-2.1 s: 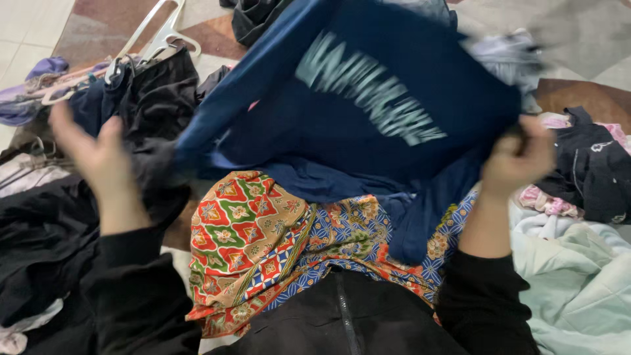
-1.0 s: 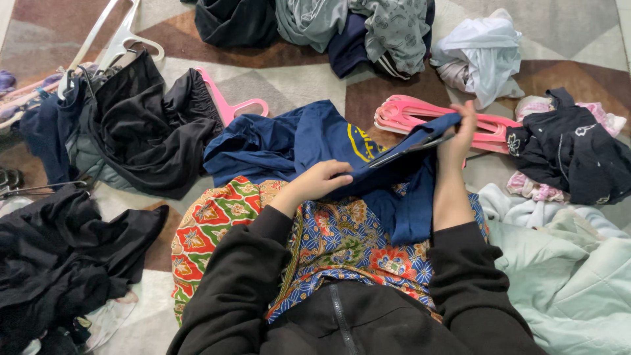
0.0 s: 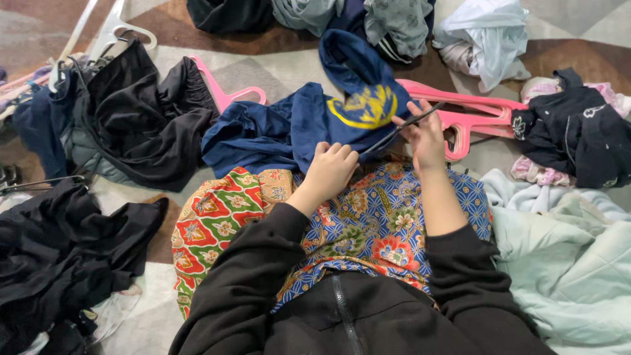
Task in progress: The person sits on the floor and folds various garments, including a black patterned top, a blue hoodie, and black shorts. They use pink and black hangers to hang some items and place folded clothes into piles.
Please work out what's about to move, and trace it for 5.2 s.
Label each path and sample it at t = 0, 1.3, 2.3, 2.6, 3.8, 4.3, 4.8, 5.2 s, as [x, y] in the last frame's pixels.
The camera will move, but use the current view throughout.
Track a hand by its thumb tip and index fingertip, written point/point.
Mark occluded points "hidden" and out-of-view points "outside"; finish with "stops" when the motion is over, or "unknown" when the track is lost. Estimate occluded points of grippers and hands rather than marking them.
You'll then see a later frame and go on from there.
blue printed long-sleeve shirt: [315, 123] [311, 120] [305, 127] [313, 120] [179, 86] stops
black plastic hanger: [399, 131] [462, 125] [349, 157] [404, 140] [284, 99] [280, 86] [280, 86] [275, 86]
stack of pink hangers: [458, 113] [458, 113] [458, 113] [458, 113] [458, 113] [451, 106] [450, 100] [407, 96]
left hand: [357, 164]/[353, 159] [337, 151]/[343, 148] [277, 110]/[285, 104] [324, 136]/[320, 118] [320, 130]/[316, 115] [311, 121]/[306, 107] stops
right hand: [428, 113]/[424, 99] [513, 120]/[510, 118] [418, 125]/[406, 116] [474, 109]/[472, 107] [373, 143]/[377, 115] [452, 135]/[462, 134] [449, 130]/[455, 130] [412, 122]/[408, 121]

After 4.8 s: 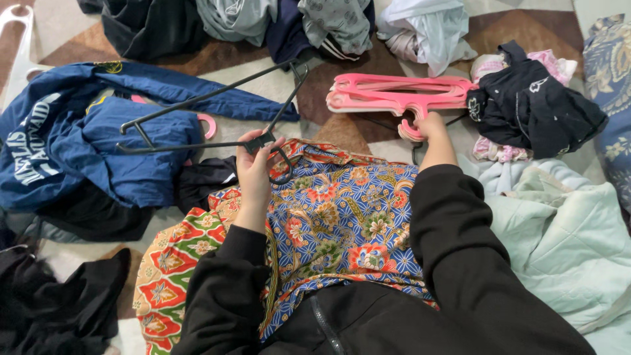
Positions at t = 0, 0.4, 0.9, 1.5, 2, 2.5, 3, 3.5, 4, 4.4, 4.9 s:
black plastic hanger: [225, 113] [218, 116] [218, 117] [216, 116] [226, 115] [267, 121] [386, 108] [502, 84] [455, 120] [431, 127] [431, 127]
black plastic hanger: [452, 123] [452, 123] [437, 112] [457, 123] [507, 84] [421, 143] stops
stack of pink hangers: [402, 97] [360, 100] [344, 103] stops
left hand: [265, 146]/[259, 133] [263, 146]/[255, 132] [260, 146]/[252, 133] [260, 144]/[251, 131] [266, 142]/[258, 128] [309, 156]/[303, 141] [314, 158]/[296, 125] [311, 155]/[306, 134] [312, 157]/[308, 136] [314, 157]/[311, 138] [212, 149]/[190, 131]
right hand: [409, 123]/[415, 121] [371, 121]/[367, 120] [400, 128]/[411, 123] [426, 142]/[433, 132] [471, 119]/[475, 118] [375, 152]/[374, 132] [430, 120]/[424, 111] [526, 116]/[516, 117] [457, 149]/[460, 141] [452, 160]/[459, 151] [406, 121]/[423, 92]

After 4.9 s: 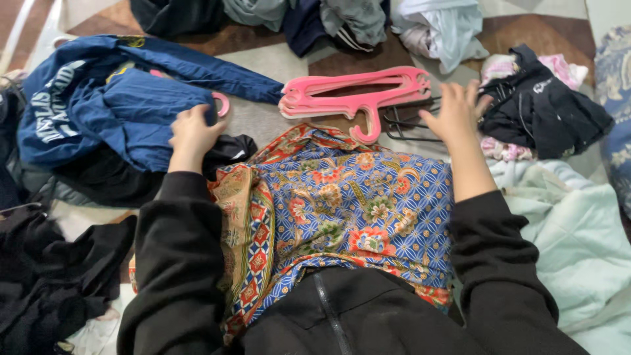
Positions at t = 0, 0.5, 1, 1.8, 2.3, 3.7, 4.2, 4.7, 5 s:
blue printed long-sleeve shirt: [118, 104] [115, 108] [153, 176] [269, 193] [236, 308] [274, 227] [280, 218] [292, 168] [284, 186]
left hand: [228, 126]/[209, 107] [163, 125]/[157, 124] [321, 240]/[314, 226] [227, 124]/[219, 125] [173, 287]/[158, 272] [270, 262]/[261, 226] [251, 218]/[257, 212] [175, 105]/[182, 95] [164, 107]/[170, 109]
right hand: [421, 116]/[441, 88] [345, 138]/[345, 115] [316, 126]/[293, 139] [301, 189]/[286, 173] [387, 233]/[367, 223] [359, 242]/[348, 221] [354, 218]/[349, 190] [381, 86]/[380, 81] [365, 112]/[362, 101]

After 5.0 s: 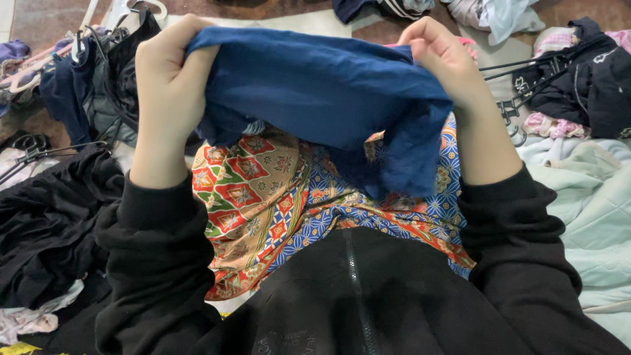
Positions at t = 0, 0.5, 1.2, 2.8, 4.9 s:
blue printed long-sleeve shirt: [325, 99] [299, 153] [296, 212] [299, 196] outside
left hand: [214, 39]/[217, 43] [174, 84]/[171, 73] [204, 293]/[198, 242] [264, 183]/[263, 166] unknown
right hand: [404, 62]/[403, 52] [416, 250]/[372, 210] [286, 147]/[282, 127] [297, 135]/[283, 122] outside

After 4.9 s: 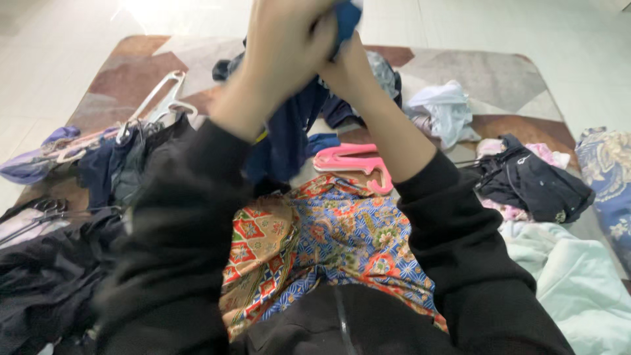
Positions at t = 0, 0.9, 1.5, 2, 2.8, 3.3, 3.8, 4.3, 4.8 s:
blue printed long-sleeve shirt: [296, 104] [295, 122] [372, 119] [362, 163] [361, 168] [510, 84] [469, 110] [463, 111] [463, 111]
stack of pink hangers: [350, 161] [350, 161] [350, 161] [350, 161] [350, 161] [350, 161] [350, 161] [380, 126] [360, 146]
right hand: [300, 55]/[313, 13] [339, 188]/[352, 127] [387, 138]/[389, 118] [359, 186]/[357, 166] [370, 187]/[364, 176] [481, 116]/[520, 91] [447, 167]/[461, 136] [397, 175]/[414, 142] [367, 192]/[376, 192]

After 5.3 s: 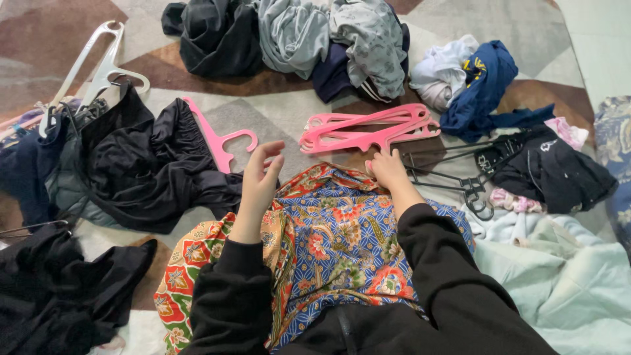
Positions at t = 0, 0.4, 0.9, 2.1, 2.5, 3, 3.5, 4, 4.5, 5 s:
small white garment: [442, 65] [442, 65] [448, 43] [482, 40] [342, 127] [315, 170] [293, 167] [318, 142] [422, 81] [459, 9]
left hand: [280, 157]/[280, 144] [292, 158]/[290, 147] [308, 157]/[304, 148] [348, 179]/[315, 129] [304, 152]/[297, 136] [289, 149]/[307, 137] [295, 142]/[318, 130] [322, 162]/[316, 147] [318, 152]/[326, 150] [338, 163]/[335, 154]
right hand: [372, 167]/[377, 168] [366, 166]/[373, 166] [444, 85]/[467, 52] outside/[603, 1] [420, 86]/[432, 37] [329, 172]/[337, 128] [334, 172]/[326, 144] [320, 190]/[340, 136] [405, 115]/[437, 90] [431, 65]/[465, 28]

